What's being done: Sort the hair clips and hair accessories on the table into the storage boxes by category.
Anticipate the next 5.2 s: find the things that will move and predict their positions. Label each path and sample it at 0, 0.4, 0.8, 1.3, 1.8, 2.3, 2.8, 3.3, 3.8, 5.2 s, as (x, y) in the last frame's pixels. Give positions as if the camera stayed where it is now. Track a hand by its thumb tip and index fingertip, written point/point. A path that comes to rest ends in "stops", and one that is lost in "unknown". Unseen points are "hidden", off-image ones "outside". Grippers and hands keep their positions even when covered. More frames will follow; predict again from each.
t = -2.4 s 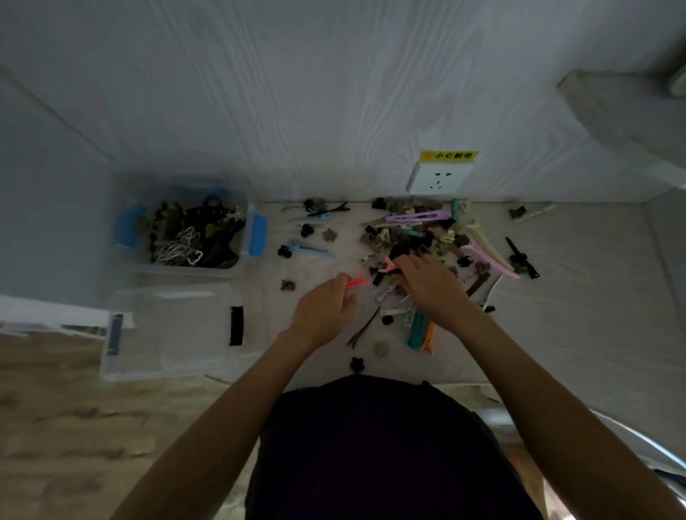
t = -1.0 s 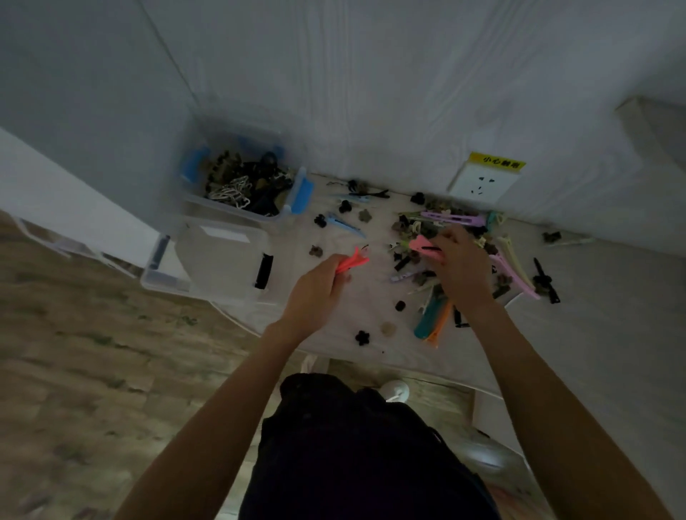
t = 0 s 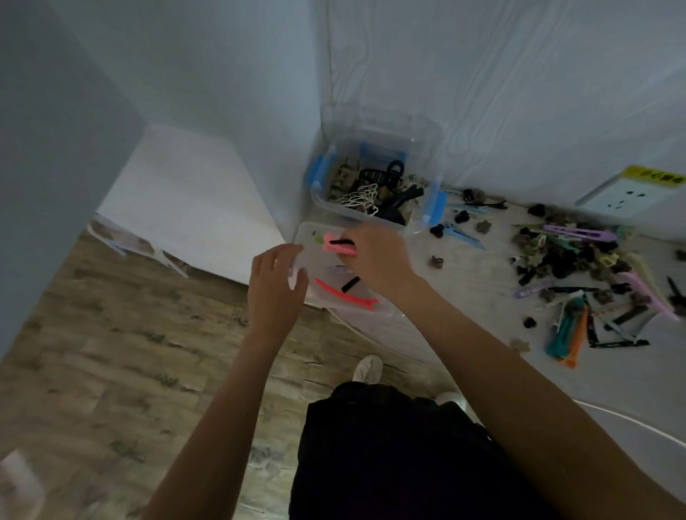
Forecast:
pink and green long hair clips: (339, 246) (347, 263) (351, 257) stops
teal and orange long hair clips: (569, 330) (569, 330) (569, 330) (576, 315) (589, 320) (655, 335) (644, 313) (683, 327) (615, 335) (645, 319)
patterned slim hair clips: (533, 289) (533, 289) (533, 289) (543, 287) (553, 284) (560, 287) (566, 289) (606, 279) (590, 283) (589, 297)
left hand: (300, 270)/(298, 249) (308, 265)/(304, 244) (465, 291)/(472, 275) (546, 295)/(543, 280) (542, 291)/(551, 272) (566, 289)/(564, 273) (560, 287)/(555, 279) (600, 280)/(590, 269) (588, 275)/(586, 272) (593, 295)/(587, 279)
right hand: (339, 246)/(342, 243) (346, 267)/(342, 240) (535, 319)/(532, 306) (560, 340)/(566, 324) (582, 337)/(601, 313) (641, 356)/(655, 335) (635, 326)/(655, 323) (669, 340)/(684, 352) (630, 352)/(635, 337) (650, 337)/(658, 340)

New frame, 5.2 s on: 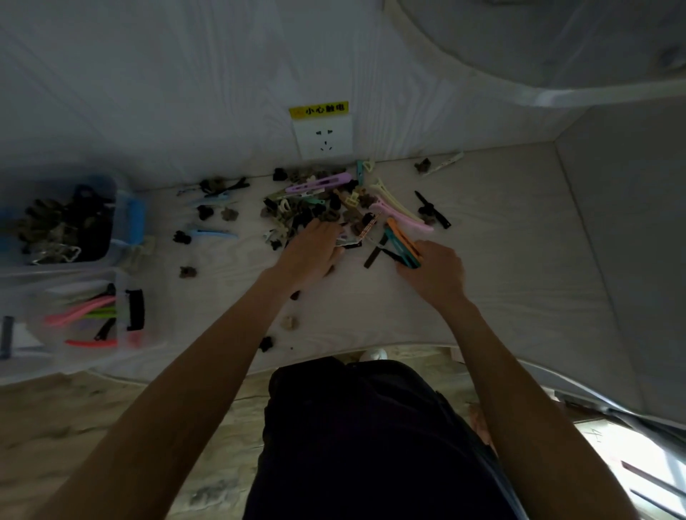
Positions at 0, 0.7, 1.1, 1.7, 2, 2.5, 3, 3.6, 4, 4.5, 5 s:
teal and orange long hair clips: (402, 243) (233, 244) (102, 265) (86, 322) (78, 321) stops
patterned slim hair clips: (347, 243) (136, 274) (110, 335) (89, 340) (78, 343) stops
lilac long hair clip: (318, 183) (318, 183) (318, 183) (318, 183) (318, 183) (304, 190) (281, 185) (290, 196) (244, 209) (270, 208) (284, 194)
light blue slim hair clips: (211, 233) (211, 233) (211, 233) (211, 233) (211, 233) (227, 229) (222, 201) (241, 215) (226, 218) (218, 198) (236, 215)
black slim hair clip: (229, 188) (229, 188) (229, 188) (229, 188) (229, 188) (229, 188) (234, 192) (250, 208) (242, 220) (262, 221) (266, 203)
left hand: (342, 242)/(339, 227) (118, 288)/(121, 272) (82, 326)/(74, 298) outside (161, 248)/(166, 225) (215, 226)/(215, 216) (210, 202)/(210, 197) (226, 219)/(224, 213) (217, 227)/(218, 236) (205, 224)/(199, 208) (227, 216)/(222, 205)
right hand: (398, 263)/(409, 262) (205, 271)/(213, 269) (72, 299)/(91, 283) (60, 312)/(49, 292) (232, 240)/(222, 228) (320, 193)/(312, 177) (282, 190)/(282, 179) (291, 197)/(293, 192) (251, 209)/(246, 202) (290, 223)/(278, 214) (279, 198)/(280, 190)

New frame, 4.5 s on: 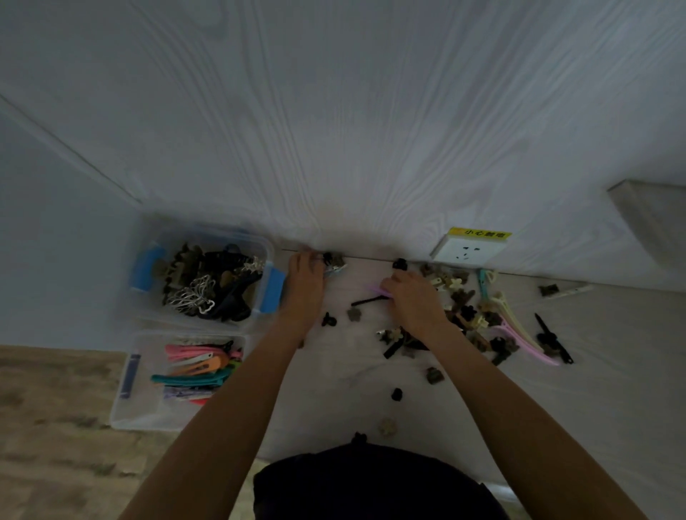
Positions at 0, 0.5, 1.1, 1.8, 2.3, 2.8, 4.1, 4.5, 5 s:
lilac long hair clip: (381, 291) (401, 283) (417, 288) (222, 344) (208, 358) (194, 373) stops
light blue slim hair clips: (333, 269) (349, 291) (347, 287) (207, 395) (206, 398) stops
black slim hair clip: (369, 300) (380, 287) (393, 279) (208, 348) (211, 347) (214, 347) hidden hidden hidden
dark and white slim hair clips: hidden hidden hidden hidden hidden (392, 350) (378, 352) (374, 355) (392, 308)
cream and black slim hair clips: hidden hidden hidden (430, 328) (430, 328) (430, 328) (434, 317) (432, 313) (426, 287)
left hand: (318, 292)/(315, 275) (344, 294)/(338, 279) (342, 292)/(343, 280) (189, 392)/(185, 361) (186, 380)/(192, 362) (358, 376)/(355, 358) (370, 355)/(365, 345) (364, 360)/(361, 349) (393, 315)/(386, 303)
right hand: (403, 315)/(393, 303) (403, 292)/(404, 284) (409, 291)/(415, 306) (212, 355)/(220, 343) (236, 371)/(232, 359) (441, 390)/(435, 374) (447, 325)/(447, 318) (450, 319)/(442, 304) (446, 301)/(434, 279)

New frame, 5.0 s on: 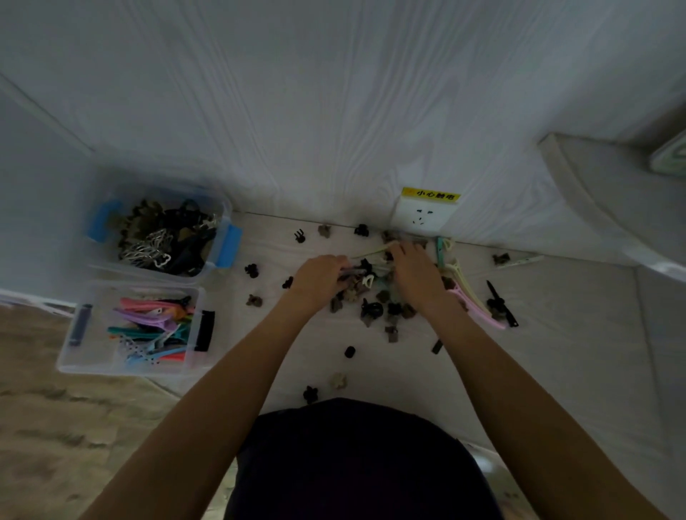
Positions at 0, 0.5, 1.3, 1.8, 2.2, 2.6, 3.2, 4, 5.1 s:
dark and white slim hair clips: (352, 272) (338, 271) (145, 321) (147, 313) (148, 307) (148, 307) hidden hidden hidden
cream and black slim hair clips: (388, 255) (406, 255) (208, 266) (164, 306) (157, 296) (157, 296) hidden hidden hidden
mint and cream slim hair clips: hidden (384, 294) (384, 294) (384, 294) (384, 294) (384, 294) (391, 300) (396, 269) (387, 249)
pale pink and cream long hair clips: (477, 306) (477, 306) (477, 306) (477, 306) (477, 306) (477, 306) (477, 306) (477, 306) (457, 294)
left hand: (351, 277)/(345, 266) (327, 276)/(327, 271) (132, 332)/(145, 311) (94, 333)/(96, 327) (198, 320)/(209, 310) (366, 315)/(378, 299) (392, 301)/(391, 291) (392, 271)/(387, 264) (374, 256)/(367, 247)
right hand: (403, 265)/(394, 245) (404, 264)/(407, 260) (177, 291)/(191, 295) (143, 317)/(124, 296) (264, 311)/(253, 304) (448, 355)/(434, 333) (449, 350)/(447, 344) (442, 311)/(447, 300) (454, 295)/(471, 307)

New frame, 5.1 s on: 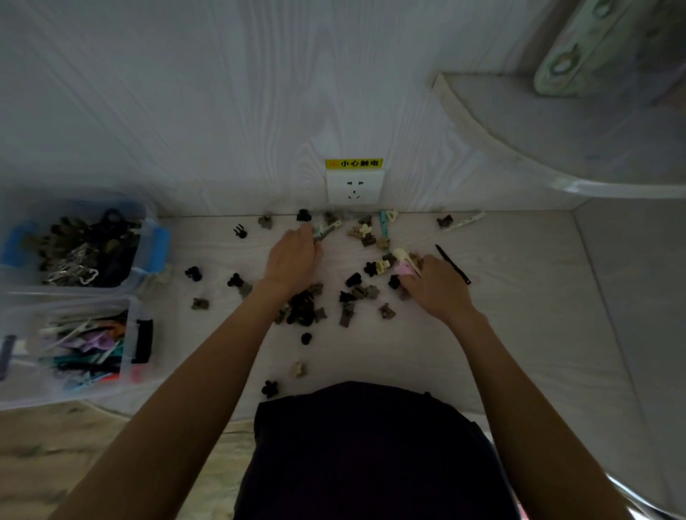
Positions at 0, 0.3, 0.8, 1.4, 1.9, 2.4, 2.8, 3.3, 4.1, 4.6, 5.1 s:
mint and cream slim hair clips: (327, 229) (329, 228) (329, 241) (281, 256) (85, 342) hidden hidden hidden hidden hidden hidden
pale pink and cream long hair clips: (405, 264) (400, 239) (379, 233) (366, 254) (197, 286) (60, 333) (74, 351) (84, 358) (68, 364) stops
left hand: (315, 238)/(308, 231) (318, 235)/(309, 221) (311, 244)/(309, 238) (275, 266)/(273, 267) (79, 348)/(74, 335) outside (9, 378)/(3, 349) (5, 380)/(6, 353) (220, 323)/(231, 298) (317, 329)/(318, 295) (345, 287)/(334, 258)
right hand: (401, 264)/(421, 274) (393, 251)/(410, 245) (375, 242)/(389, 239) (360, 272)/(370, 264) (171, 309)/(180, 311) (38, 368)/(52, 322) (96, 359)/(63, 346) (89, 352)/(95, 346) (293, 348)/(305, 333) (355, 323)/(362, 286) (451, 263)/(458, 233)

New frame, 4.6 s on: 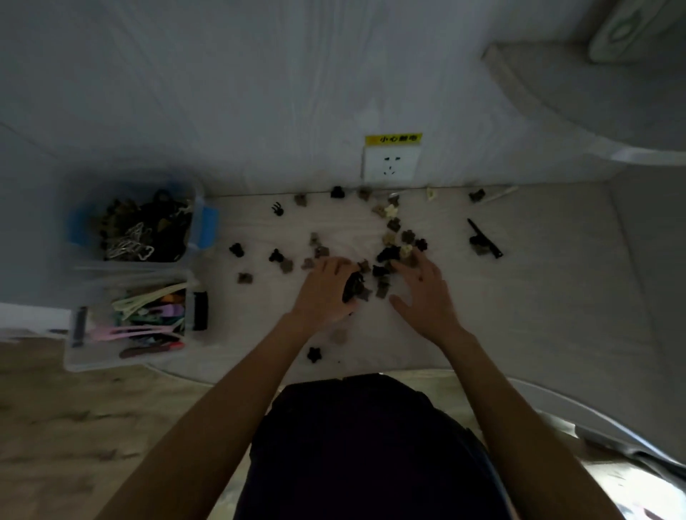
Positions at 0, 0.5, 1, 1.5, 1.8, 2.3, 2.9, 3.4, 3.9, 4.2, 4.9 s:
black long pointed hair clip: (485, 238) (485, 238) (462, 252) (458, 256) (447, 232) (423, 228) (404, 213) (388, 200) (313, 251) (185, 293) hidden
white slim hair clip: (501, 194) (501, 194) (460, 211) (445, 229) (429, 222) (403, 210) (370, 195) (349, 206) (197, 266) (170, 333) (124, 322)
small black flower claw clip: (314, 354) (314, 354) (314, 354) (314, 354) (314, 354) (314, 354) (314, 354) (314, 354) (314, 354) (314, 354) (316, 336)
bunch of small brown and black claw clips: (392, 220) (392, 220) (396, 219) (399, 226) (400, 237) (395, 242) (366, 240) stops
left hand: (353, 300)/(353, 268) (381, 259)/(370, 232) (396, 219)/(394, 196) (404, 219)/(394, 215) (400, 237)/(401, 221) (389, 224)/(387, 220) (342, 207)/(341, 187) (339, 203)/(333, 204) (177, 275)/(177, 276) (137, 327)/(137, 323) (218, 322)/(219, 285)
right hand: (390, 294)/(396, 260) (483, 236)/(490, 206) (453, 248)/(452, 223) (457, 263)/(458, 238) (452, 231)/(452, 230) (449, 233)/(444, 232) (383, 208)/(375, 182) (396, 206)/(389, 198) (323, 253)/(312, 242) (189, 290)/(178, 283) (252, 327)/(261, 294)

